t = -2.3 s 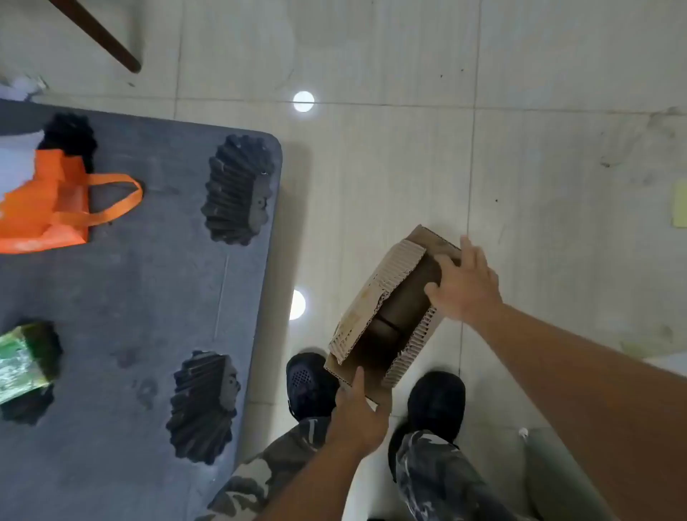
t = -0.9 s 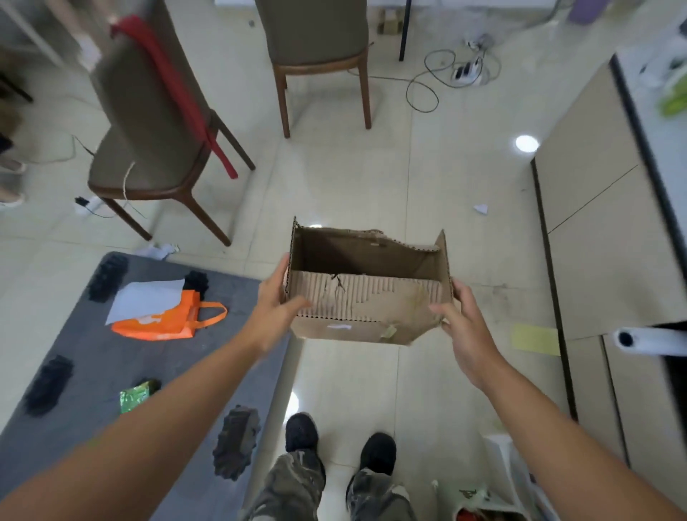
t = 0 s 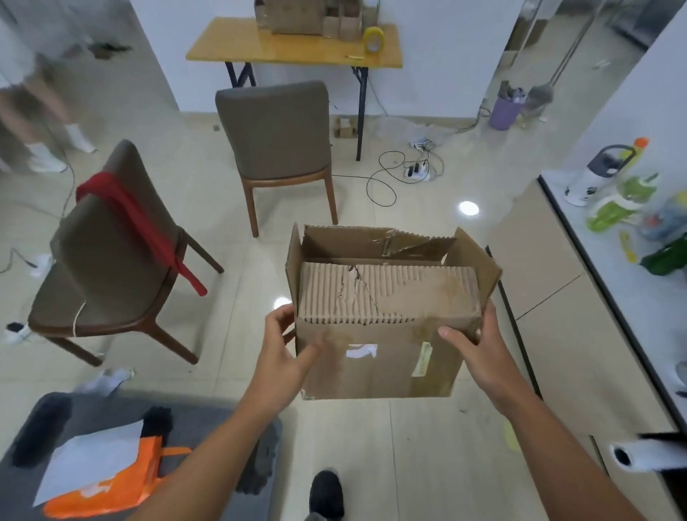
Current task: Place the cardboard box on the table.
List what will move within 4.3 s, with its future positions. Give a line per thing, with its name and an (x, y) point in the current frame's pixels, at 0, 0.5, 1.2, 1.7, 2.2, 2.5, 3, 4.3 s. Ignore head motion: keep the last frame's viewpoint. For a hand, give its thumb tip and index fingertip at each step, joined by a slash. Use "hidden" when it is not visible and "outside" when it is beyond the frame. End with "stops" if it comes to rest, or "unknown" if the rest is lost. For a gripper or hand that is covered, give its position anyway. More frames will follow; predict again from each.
brown taped cardboard box: (386, 317) (438, 222) (436, 131) (426, 61) (420, 21) (401, 5) outside outside
left hand: (326, 336)/(301, 303) (384, 220)/(370, 207) (397, 98)/(395, 113) (403, 55)/(385, 54) (403, 13)/(381, 20) (385, 0)/(364, 8) outside outside
right hand: (437, 325)/(466, 286) (497, 226)/(495, 214) (493, 115)/(474, 125) (456, 57)/(461, 58) (445, 19)/(447, 16) outside outside outside

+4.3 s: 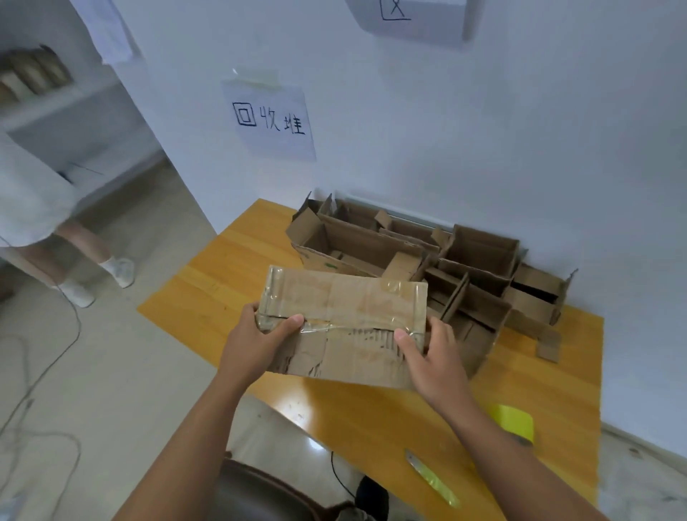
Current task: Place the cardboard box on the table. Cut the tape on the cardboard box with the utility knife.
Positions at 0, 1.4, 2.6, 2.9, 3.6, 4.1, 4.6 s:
brown taped cardboard box: (343, 327) (225, 259) (227, 276) (238, 269) (301, 271) (292, 272) (292, 272)
left hand: (299, 315)/(271, 302) (179, 253)/(157, 244) (177, 318)/(135, 296) (174, 311)/(121, 289) (275, 347)/(247, 315) (303, 401)/(301, 384) (366, 440)/(379, 415)
right hand: (398, 329)/(416, 311) (239, 257)/(259, 239) (215, 326)/(255, 304) (217, 334)/(256, 311) (285, 341)/(308, 324) (325, 383)/(338, 369) (416, 484)/(428, 467)

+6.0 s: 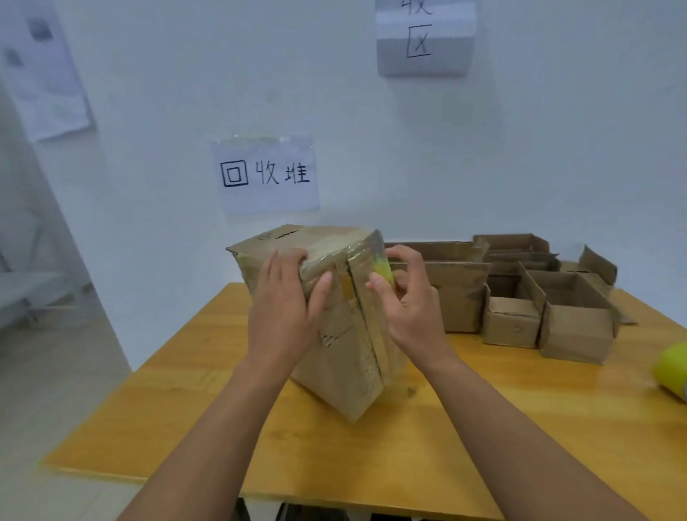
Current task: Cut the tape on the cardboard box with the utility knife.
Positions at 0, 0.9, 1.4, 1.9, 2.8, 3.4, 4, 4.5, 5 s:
brown taped cardboard box: (327, 317) (304, 311) (300, 323) (301, 325) (297, 324) (290, 310) (292, 306) (285, 302) (285, 304)
yellow-green utility knife: (382, 269) (269, 223) (276, 236) (277, 234) (275, 253) (281, 266) (295, 280) (296, 292) (307, 307)
left hand: (326, 274)/(307, 256) (253, 237)/(239, 205) (256, 249)/(245, 221) (263, 251)/(258, 226) (259, 252)/(256, 229) (275, 288)/(269, 262) (276, 287)/(270, 267) (280, 299)/(270, 275) (278, 299)/(273, 280)
right hand: (371, 275)/(380, 253) (262, 250)/(273, 219) (280, 248)/(281, 231) (282, 246)/(282, 230) (284, 266)/(283, 254) (285, 275)/(285, 266) (289, 283)/(289, 276) (293, 294)/(295, 291) (305, 310)/(303, 305)

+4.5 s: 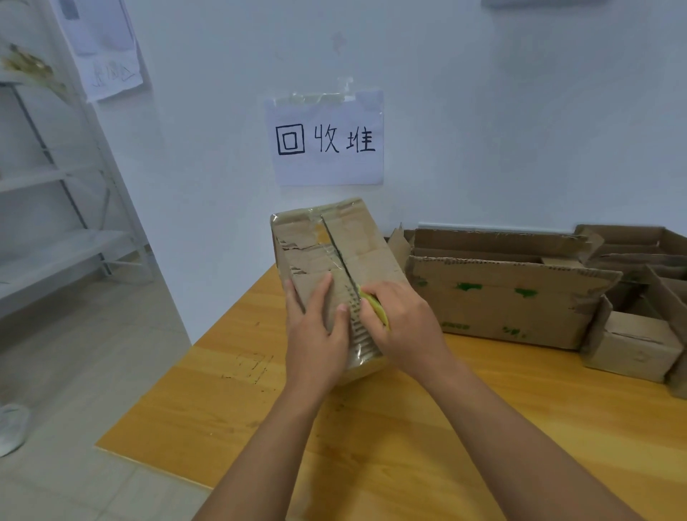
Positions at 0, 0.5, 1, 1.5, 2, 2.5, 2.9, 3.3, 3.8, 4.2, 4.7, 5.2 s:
brown taped cardboard box: (340, 290) (342, 293) (324, 298) (324, 296) (330, 330) (311, 330) (313, 329) (313, 331) (300, 335) (298, 332) stops
yellow-green utility knife: (374, 305) (385, 325) (368, 295) (383, 310) (404, 317) (408, 305) (398, 295) (399, 293) (401, 290) (417, 305) (411, 313) (407, 312)
left hand: (345, 302)/(333, 270) (342, 301)/(337, 277) (343, 324)/(336, 308) (350, 320)/(344, 313) (365, 322)/(352, 328) (374, 319)/(357, 330) (350, 311)/(354, 303) (360, 298)/(358, 307) (366, 310)/(358, 311) (353, 287)/(351, 297) (361, 290)/(363, 299) (360, 286)/(358, 296)
right hand: (364, 300)/(363, 293) (377, 320)/(373, 311) (356, 292)/(352, 289) (373, 308)/(369, 309) (394, 316)/(387, 316) (402, 303)/(397, 273) (392, 295)/(390, 266) (393, 290)/(389, 267) (396, 286)/(386, 271) (402, 304)/(395, 290) (398, 312)/(393, 299) (392, 310)/(396, 290)

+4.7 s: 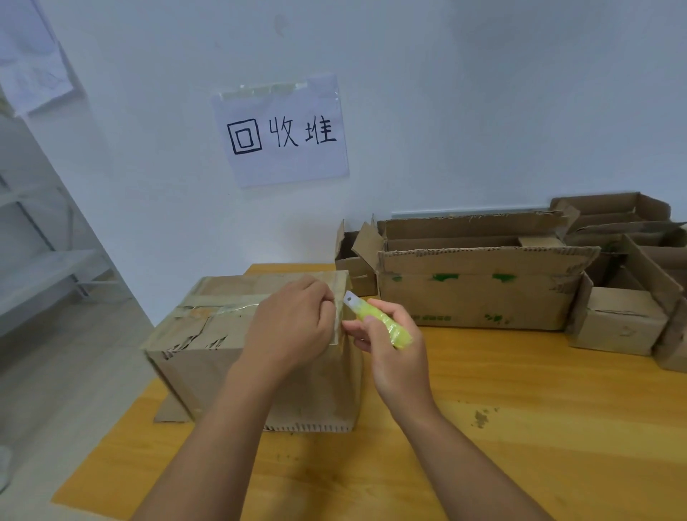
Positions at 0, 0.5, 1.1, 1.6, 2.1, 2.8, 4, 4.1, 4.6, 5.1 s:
yellow-green utility knife: (378, 319) (375, 318) (370, 319) (366, 318) (378, 329) (380, 331) (378, 294) (383, 295) (381, 311) (377, 307)
left hand: (322, 298)/(328, 306) (323, 293)/(323, 303) (323, 293)/(325, 303) (321, 288)/(320, 302) (319, 287)/(320, 301) (322, 284)/(324, 296) (331, 322)/(315, 272) (327, 314)/(321, 282) (324, 307)/(339, 276) (317, 297)/(336, 282)
right hand: (363, 320)/(358, 304) (358, 316)/(360, 294) (358, 315)/(352, 303) (353, 315)/(350, 301) (367, 327)/(357, 313) (367, 330)/(355, 319) (368, 292)/(365, 276) (372, 292)/(366, 276) (371, 316)/(362, 309) (368, 314)/(359, 302)

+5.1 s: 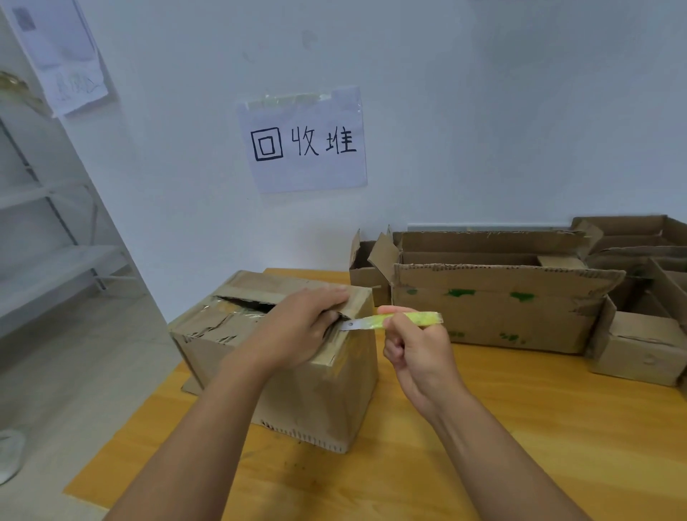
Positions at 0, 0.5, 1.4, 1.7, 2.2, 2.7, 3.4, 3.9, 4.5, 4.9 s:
brown taped cardboard box: (279, 356) (278, 354) (275, 353) (273, 352) (273, 365) (241, 424) (226, 384) (239, 368) (258, 359) (260, 361)
yellow-green utility knife: (392, 320) (388, 316) (386, 294) (395, 284) (392, 277) (351, 356) (340, 312) (358, 316) (357, 327) (358, 321)
left hand: (333, 307)/(352, 292) (334, 307)/(358, 293) (332, 303)/(355, 289) (331, 299)/(354, 288) (316, 313)/(342, 304) (291, 349)/(239, 312) (241, 335)/(257, 331) (306, 346)/(305, 316) (296, 327)/(308, 318) (301, 319)/(310, 320)
right hand: (382, 327)/(374, 314) (385, 312)/(378, 314) (385, 280)/(378, 282) (399, 274)/(391, 274) (386, 272)/(383, 263) (342, 351)/(335, 333) (329, 310)/(321, 295) (343, 313)/(337, 302) (349, 327)/(342, 317) (350, 322)/(340, 319)

